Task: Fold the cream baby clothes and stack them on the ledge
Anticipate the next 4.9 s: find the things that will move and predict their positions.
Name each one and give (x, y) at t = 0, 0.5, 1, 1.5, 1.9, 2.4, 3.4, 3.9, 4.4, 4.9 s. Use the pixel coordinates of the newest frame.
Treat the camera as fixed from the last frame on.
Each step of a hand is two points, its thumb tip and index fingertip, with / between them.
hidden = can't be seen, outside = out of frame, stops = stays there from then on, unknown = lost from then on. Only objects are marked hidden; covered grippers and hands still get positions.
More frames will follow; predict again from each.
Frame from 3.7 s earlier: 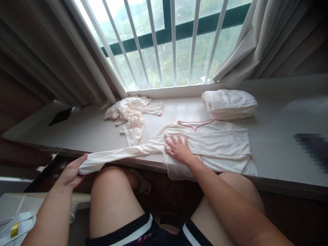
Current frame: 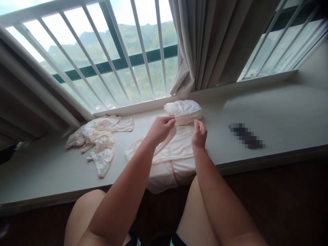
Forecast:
cream long-sleeved top with pink trim: (168, 156) (169, 158) (167, 156) (164, 157) (167, 156) (168, 156) (147, 157) (151, 156) (150, 156) (148, 157)
left hand: (174, 118)/(176, 121) (141, 146)/(143, 145) (131, 154)/(132, 150) (130, 146)/(131, 147) (137, 148)/(136, 143) (151, 162)/(150, 149) (125, 167)/(126, 152) (124, 163)/(117, 161) (118, 160)/(118, 164) (121, 162)/(122, 165)
right hand: (198, 123)/(194, 121) (185, 141)/(187, 142) (185, 137)/(185, 135) (182, 138)/(182, 135) (193, 137)/(194, 136) (196, 140)/(198, 134) (169, 144)/(167, 138) (179, 137)/(176, 133) (179, 137)/(176, 133) (172, 139)/(170, 133)

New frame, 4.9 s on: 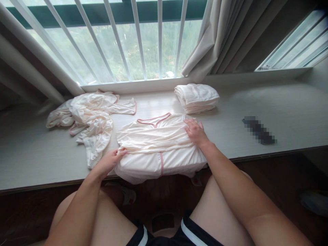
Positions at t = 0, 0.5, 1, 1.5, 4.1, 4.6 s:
cream long-sleeved top with pink trim: (159, 146) (158, 145) (154, 142) (152, 144) (154, 180) (153, 143)
left hand: (128, 150)/(127, 154) (134, 148)/(133, 142) (133, 143)/(129, 134) (128, 145)/(129, 137) (34, 228)/(59, 218) (97, 123)/(106, 128)
right hand: (186, 127)/(183, 121) (181, 132)/(180, 126) (174, 138)/(174, 126) (177, 134)/(177, 126) (268, 174)/(252, 190) (205, 102)/(194, 109)

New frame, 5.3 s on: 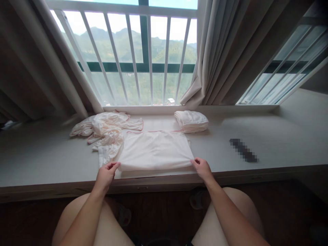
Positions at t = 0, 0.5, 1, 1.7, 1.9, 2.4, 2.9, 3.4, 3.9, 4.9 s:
cream long-sleeved top with pink trim: (155, 152) (159, 158) (160, 160) (166, 162) (165, 161) (168, 161) (176, 158) (183, 155) (181, 163) (177, 155)
left hand: (122, 163)/(120, 165) (124, 175)/(120, 180) (127, 178)/(120, 190) (141, 186)/(133, 198) (132, 182)/(133, 198) (132, 168)/(132, 170) unknown
right hand: (192, 160)/(193, 164) (196, 167)/(198, 172) (199, 165)/(202, 170) (140, 194)/(137, 177) (142, 191)/(137, 181) (152, 187)/(142, 186) unknown

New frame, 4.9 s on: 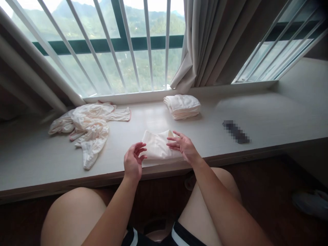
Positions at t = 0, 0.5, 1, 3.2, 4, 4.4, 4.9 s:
cream long-sleeved top with pink trim: (160, 146) (161, 148) (159, 146) (180, 100) (178, 100) (181, 102) (181, 102)
left hand: (136, 144)/(143, 143) (155, 148)/(153, 140) (151, 151)/(148, 142) unknown
right hand: (174, 135)/(171, 132) (166, 144)/(166, 137) (169, 145)/(169, 139) (185, 102)/(186, 103) (169, 93)/(171, 98) (166, 131)/(168, 123) (159, 141)/(163, 135)

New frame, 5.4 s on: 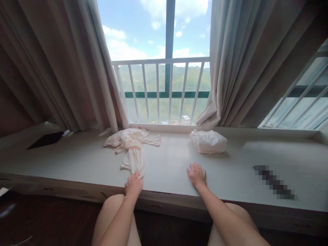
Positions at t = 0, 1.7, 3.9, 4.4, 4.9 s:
cream pants with pink cuffs: (134, 156) (165, 201) (172, 207) (195, 222) outside
left hand: (139, 180)/(139, 176) (194, 206)/(191, 209) unknown
right hand: (189, 169)/(191, 165) (180, 214)/(177, 219) outside unknown

